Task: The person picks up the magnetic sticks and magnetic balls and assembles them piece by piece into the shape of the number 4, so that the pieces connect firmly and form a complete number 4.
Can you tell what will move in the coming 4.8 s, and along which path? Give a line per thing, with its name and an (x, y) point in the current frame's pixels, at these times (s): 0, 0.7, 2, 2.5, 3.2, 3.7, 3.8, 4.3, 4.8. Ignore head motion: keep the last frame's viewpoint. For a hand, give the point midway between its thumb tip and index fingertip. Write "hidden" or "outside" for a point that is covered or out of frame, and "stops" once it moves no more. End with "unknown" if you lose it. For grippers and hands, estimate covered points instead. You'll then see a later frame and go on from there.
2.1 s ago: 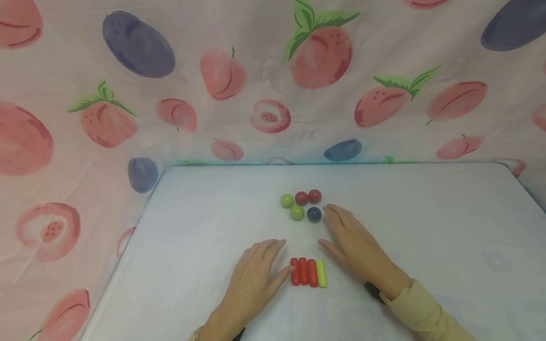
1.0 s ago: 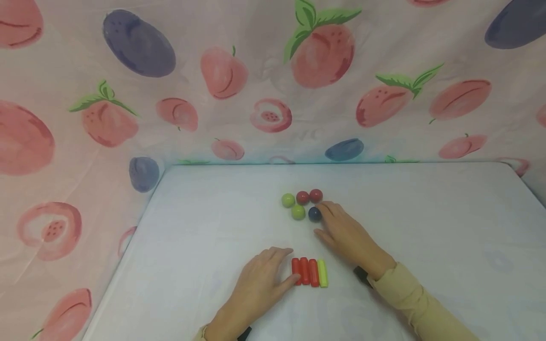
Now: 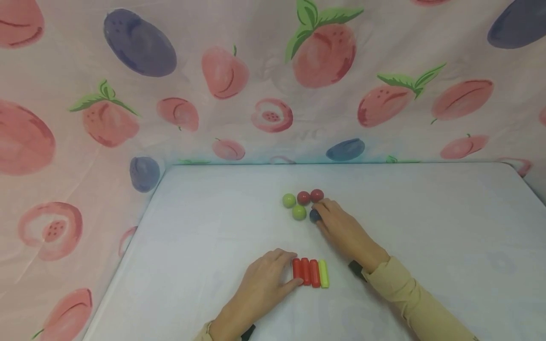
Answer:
blue magnetic ball: (315, 216) (315, 215) (316, 216) (319, 218) (322, 221) (324, 225) (324, 226) (324, 230) (322, 232)
red magnetic stick: (297, 271) (297, 271) (291, 264) (289, 256) (291, 246) (293, 242) (294, 241) (298, 239) (299, 238)
left hand: (300, 270) (300, 272) (293, 267) (291, 258) (293, 247) (296, 243) (296, 242) (299, 239) (301, 239)
right hand: (315, 216) (315, 216) (316, 218) (319, 220) (322, 225) (324, 229) (324, 231) (324, 234) (322, 236)

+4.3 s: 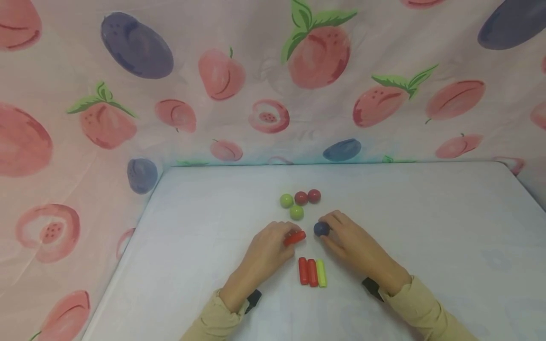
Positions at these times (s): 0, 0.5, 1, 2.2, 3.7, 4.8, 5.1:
left hand: (297, 239) (298, 239) (301, 240) (302, 242) (299, 227) (300, 213) (301, 214)

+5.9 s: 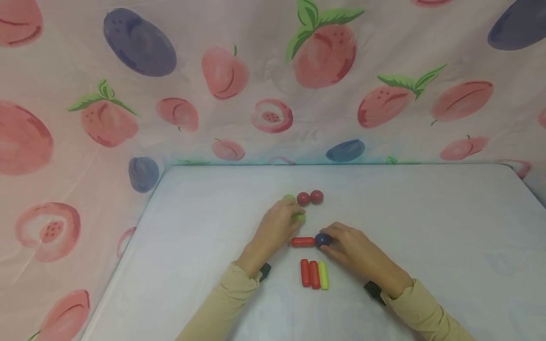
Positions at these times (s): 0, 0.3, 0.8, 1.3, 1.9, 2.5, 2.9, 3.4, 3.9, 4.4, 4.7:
green magnetic ball: (299, 218) (299, 219) (294, 223) (289, 227) (285, 233) (285, 238) stops
left hand: (304, 218) (302, 219) (298, 222) (292, 226) (289, 233) (289, 237) stops
right hand: (321, 244) (321, 244) (322, 244) (322, 244) (322, 242) (321, 242) (322, 242) (321, 242) (323, 242) (324, 250) (323, 258)

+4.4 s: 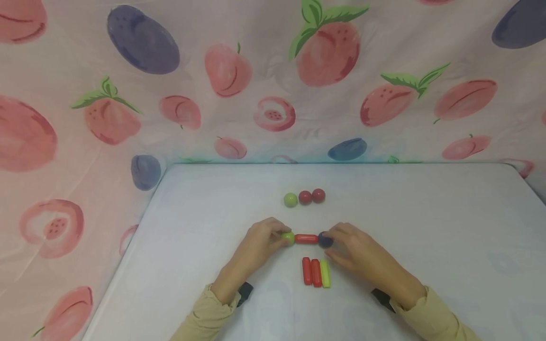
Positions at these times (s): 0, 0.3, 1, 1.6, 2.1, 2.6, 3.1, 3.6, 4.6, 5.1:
yellow magnetic stick: (325, 274) (325, 274) (325, 274) (325, 272) (325, 272) (324, 268) (322, 261) (316, 252) (306, 236) (301, 231)
right hand: (326, 248) (325, 256) (322, 275) (323, 277) (323, 275) (322, 271) (320, 263) (313, 256) (304, 239) (300, 233)

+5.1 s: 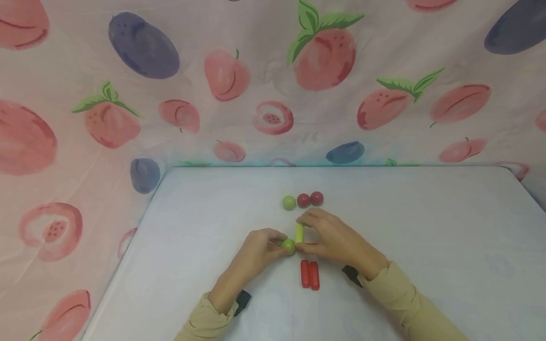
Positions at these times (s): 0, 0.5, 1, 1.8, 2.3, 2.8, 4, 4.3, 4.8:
yellow magnetic stick: (299, 233) (295, 229) (293, 228) stops
right hand: (298, 236) (294, 232) (291, 230) (290, 229) (289, 230) (289, 229) (295, 237) (297, 242) (301, 254)

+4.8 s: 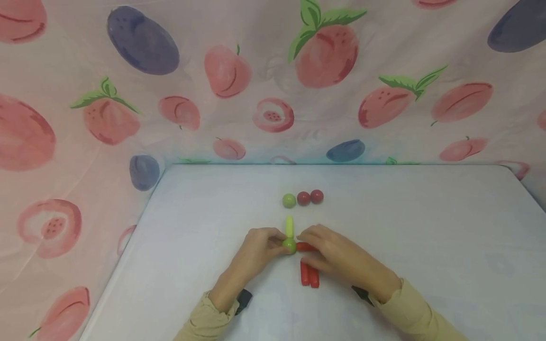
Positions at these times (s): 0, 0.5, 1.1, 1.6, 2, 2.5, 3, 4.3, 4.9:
red magnetic stick: (305, 272) (305, 272) (305, 272) (304, 272) (304, 272) (305, 268) (309, 260) (322, 235) (326, 230)
right hand: (302, 252) (303, 261) (302, 270) (302, 274) (303, 274) (303, 269) (306, 261) (322, 238) (324, 233)

